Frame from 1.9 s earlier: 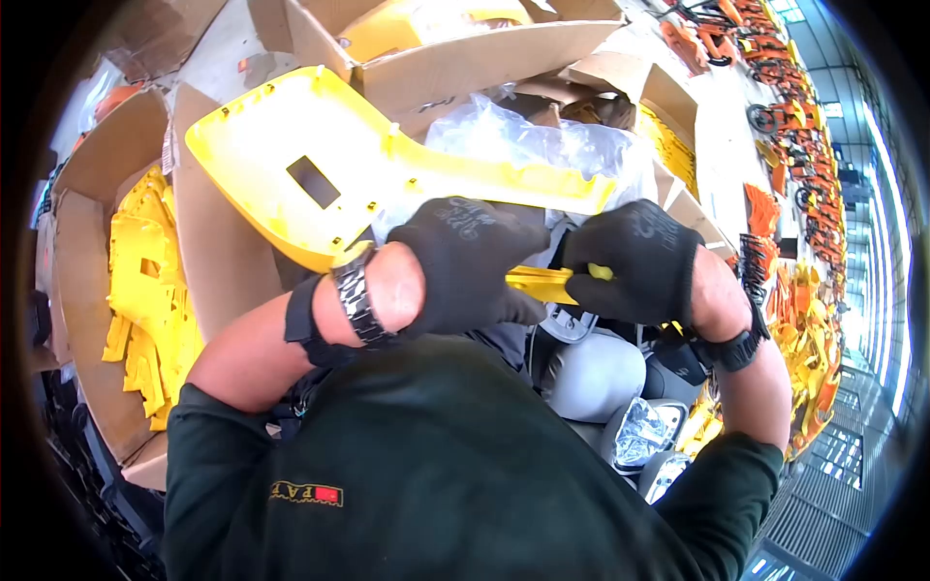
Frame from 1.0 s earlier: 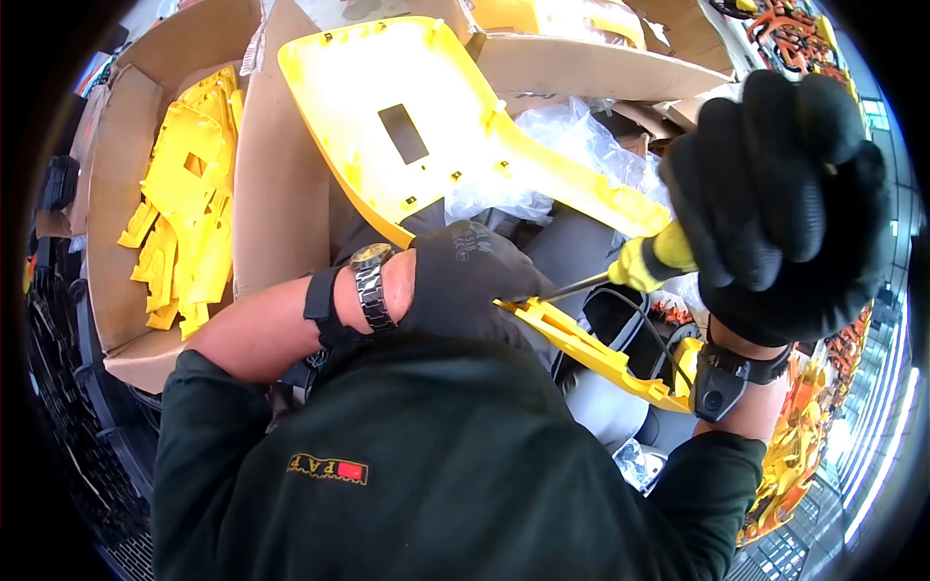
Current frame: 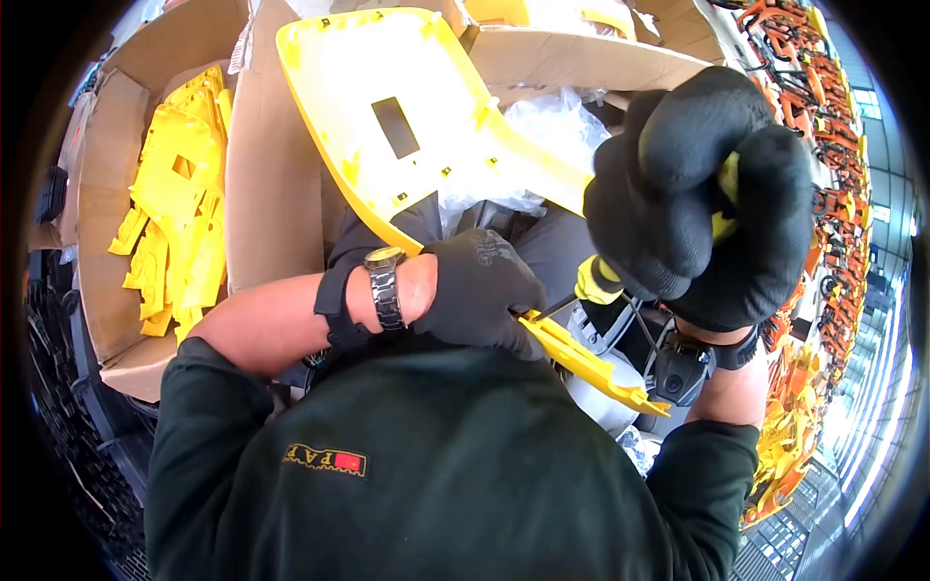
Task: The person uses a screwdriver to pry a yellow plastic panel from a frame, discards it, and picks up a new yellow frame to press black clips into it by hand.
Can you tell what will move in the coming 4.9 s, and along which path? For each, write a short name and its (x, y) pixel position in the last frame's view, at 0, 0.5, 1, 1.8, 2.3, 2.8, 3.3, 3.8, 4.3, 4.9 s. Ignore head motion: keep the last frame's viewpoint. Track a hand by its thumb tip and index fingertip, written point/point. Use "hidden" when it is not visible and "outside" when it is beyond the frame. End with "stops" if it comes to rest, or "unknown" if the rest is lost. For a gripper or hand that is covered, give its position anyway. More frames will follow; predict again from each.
yellow U-shaped plastic panel: (394, 128) (394, 130) (394, 124) (441, 138) (515, 123) (359, 124) (303, 152) (360, 66) (435, 59) (349, 26)
yellow-handled screwdriver: (600, 279) (645, 263) (662, 258) (704, 343) (700, 337) (632, 282) (598, 77) outside (710, 128) hidden
left hand: (529, 343)/(517, 310) (539, 303)/(552, 277) (538, 303)/(543, 277) (576, 295)/(580, 257) (625, 193)/(600, 127) unknown
right hand: (818, 140)/(681, 160) (582, 320)/(597, 299) (633, 279)/(629, 253) (678, 329)/(691, 305) (710, 302)/(733, 256) (634, 233)/(638, 195) (480, 111)/outside unknown

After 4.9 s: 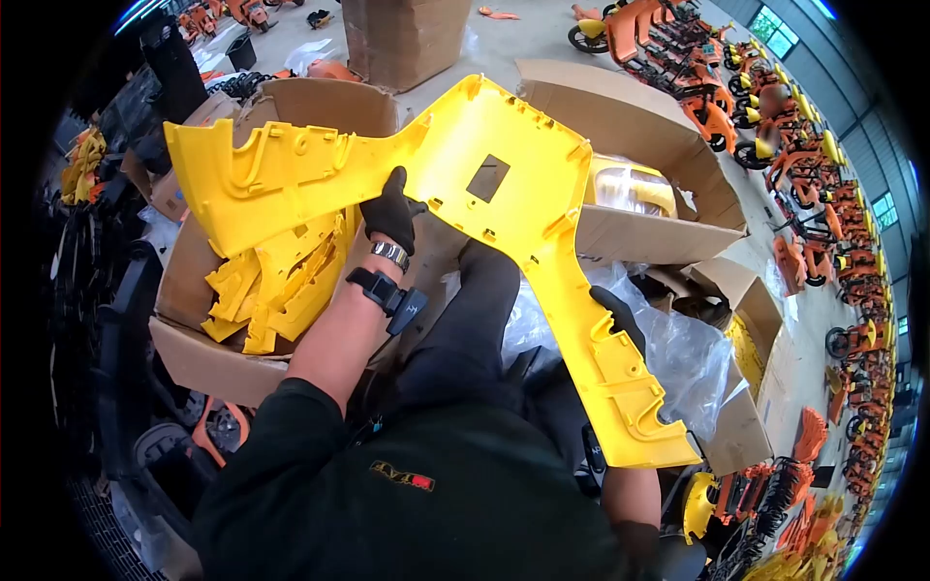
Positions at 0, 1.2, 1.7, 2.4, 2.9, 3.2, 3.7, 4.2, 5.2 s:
yellow U-shaped plastic panel: (487, 177) (257, 165) (274, 225) (297, 186) stops
yellow-handled screwdriver: hidden (533, 347) (520, 310) (777, 387) (666, 553) outside outside outside hidden
yellow U-shaped plastic panel: (628, 189) (628, 189) (628, 189) (628, 189) (628, 189) (628, 189) (628, 189) (628, 189) (609, 193)
left hand: (401, 164)/(399, 159) (205, 210)/(176, 192) (210, 282)/(223, 277) (540, 211)/(537, 216) (593, 335)/(591, 337) (584, 351)/(579, 354) (563, 350)/(559, 348) (565, 365)/(562, 363) (595, 178)/(610, 174)
right hand: (589, 320)/(597, 287) (588, 315)/(589, 292) (558, 324)/(555, 310) (634, 364)/(626, 360) (651, 549)/(653, 544) outside outside outside (620, 454)/(620, 453)

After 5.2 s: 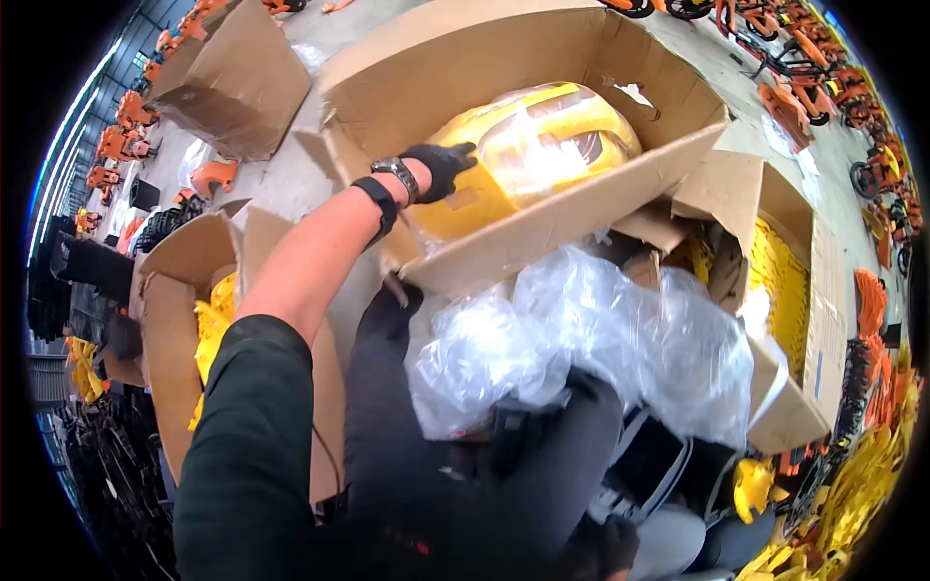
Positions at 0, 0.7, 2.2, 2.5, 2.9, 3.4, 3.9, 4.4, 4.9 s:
yellow U-shaped plastic panel: (509, 160) (460, 153) (488, 395) (257, 325) (156, 301) (342, 398) (433, 333) (538, 326) (534, 389)
clear plastic wrapping bag: (530, 145) (457, 124) (527, 385) (729, 299) (584, 317) (693, 368) stops
left hand: (448, 183)/(472, 158) (433, 134)/(424, 121) (92, 390)/(100, 375) unknown
right hand: (611, 522)/(614, 517) (620, 513)/(618, 509) (748, 521)/(778, 484) (809, 515)/(800, 487) (594, 402)/(627, 370) (584, 421)/(560, 402) (567, 558)/(566, 521) (616, 572)/(632, 557) outside

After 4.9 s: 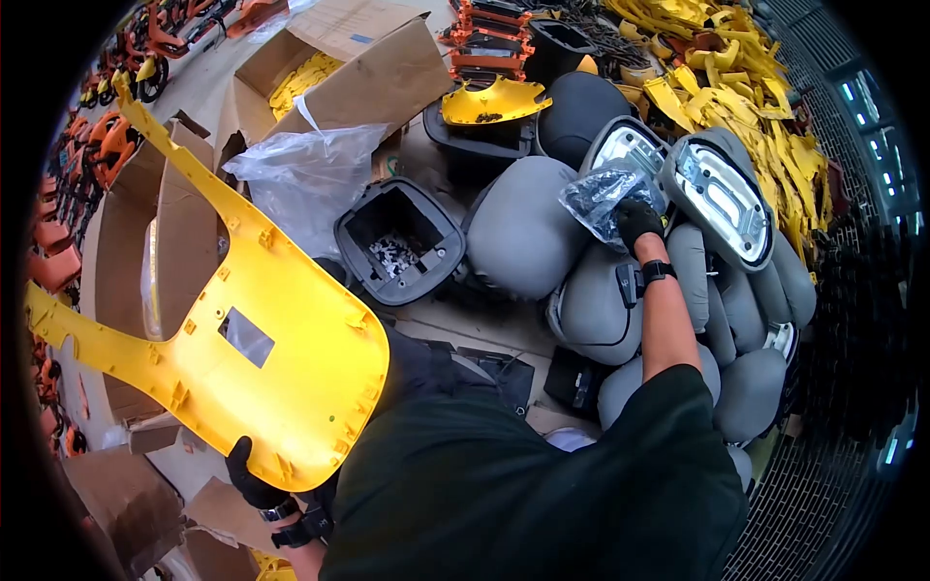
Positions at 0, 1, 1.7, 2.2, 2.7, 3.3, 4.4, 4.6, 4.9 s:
handful of small black clips: hidden hidden hidden hidden hidden (304, 381) (337, 363) stops
left hand: (243, 440)/(245, 406) (237, 447)/(218, 404) (254, 435)/(255, 400) (251, 433)/(250, 404) (257, 428)/(255, 400) (249, 431)/(244, 398) (257, 427)/(249, 386) stops
right hand: (618, 209)/(619, 206) (613, 207)/(618, 196) (620, 203)/(624, 203) (632, 197)/(629, 198) (505, 235)/(500, 237) (335, 332)/(314, 318) (610, 216)/(615, 201) (609, 209)/(617, 196) (615, 206)/(623, 202)

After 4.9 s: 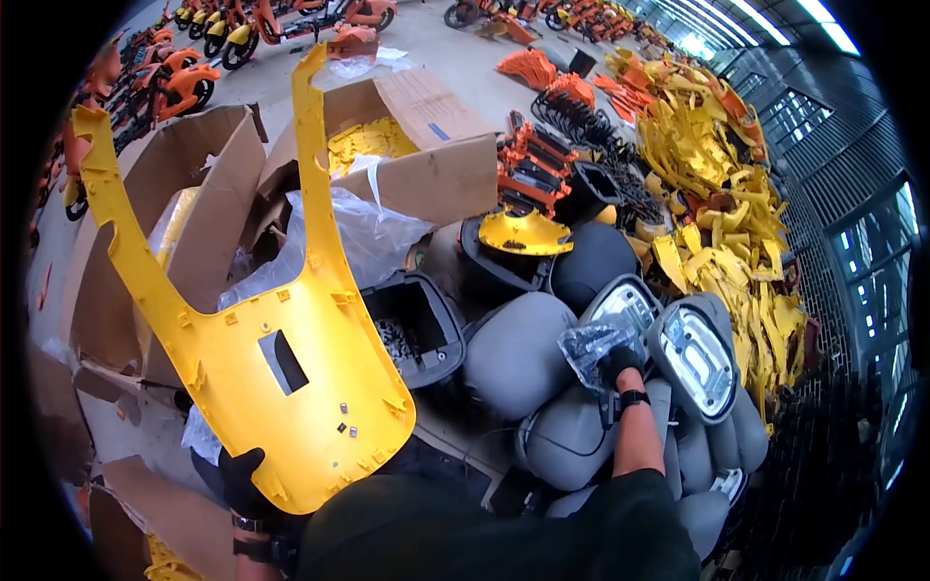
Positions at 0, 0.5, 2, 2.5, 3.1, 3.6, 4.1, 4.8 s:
yellow U-shaped plastic panel: (283, 363) (289, 361) (185, 410) (192, 417) (196, 418) stops
handful of small black clips: (346, 423) (346, 421) (235, 439) (241, 441) (243, 445) (248, 439) stops
small black clip: hidden hidden (255, 473) (264, 488) (269, 492) stops
left hand: (257, 450)/(255, 408) (252, 442)/(251, 413) (193, 467)/(176, 441) (202, 471)/(171, 441) (205, 467)/(197, 448) (210, 465)/(204, 449) (205, 461)/(206, 450) (205, 461)/(209, 455)
right hand: (603, 354)/(610, 351) (617, 346)/(614, 349) (264, 473)/(261, 468) (260, 482)/(261, 482) (268, 486)/(268, 486) stops

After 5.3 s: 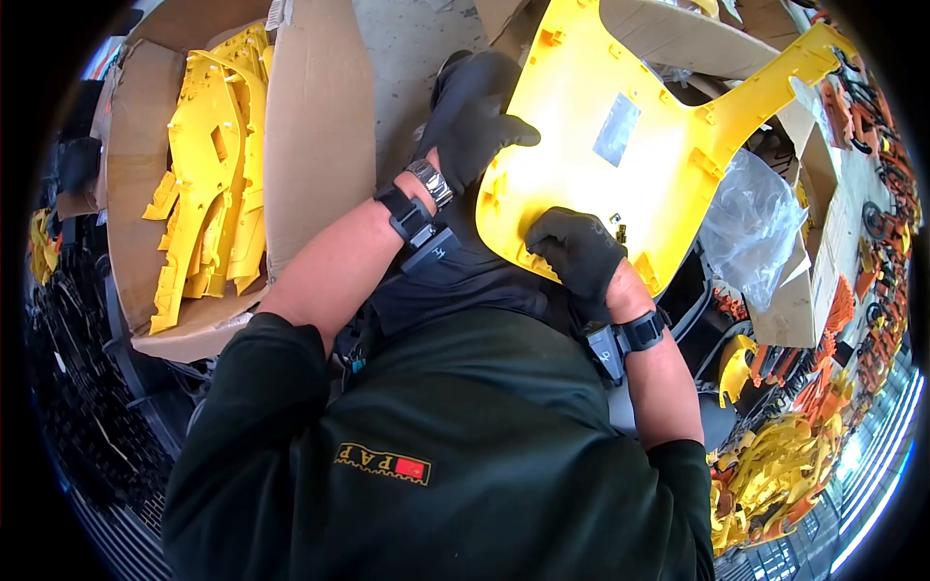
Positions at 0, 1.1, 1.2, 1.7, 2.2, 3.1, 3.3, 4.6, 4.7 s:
yellow U-shaped plastic panel: (616, 131) (617, 131) (613, 127) (602, 112) (619, 111) (621, 126) stops
handful of small black clips: (619, 228) (610, 226) (613, 221) (624, 205) (630, 202) (623, 215) stops
small black clip: hidden hidden (529, 244) (555, 241) (546, 247) (537, 251) stops
left hand: (532, 128)/(539, 125) (537, 126)/(538, 118) (536, 127)/(540, 110) (535, 110)/(539, 106) (535, 120)/(541, 109) (543, 132)/(547, 116) (544, 132)/(548, 117) (540, 134)/(541, 122) (539, 135)/(539, 119)
right hand: (540, 242)/(534, 236) (534, 246)/(525, 231) (545, 248)/(541, 221) (555, 257)/(562, 233) (592, 249)/(594, 231) (616, 226)/(615, 215) (617, 261)/(614, 253) (603, 262)/(600, 252) (600, 264)/(597, 254)

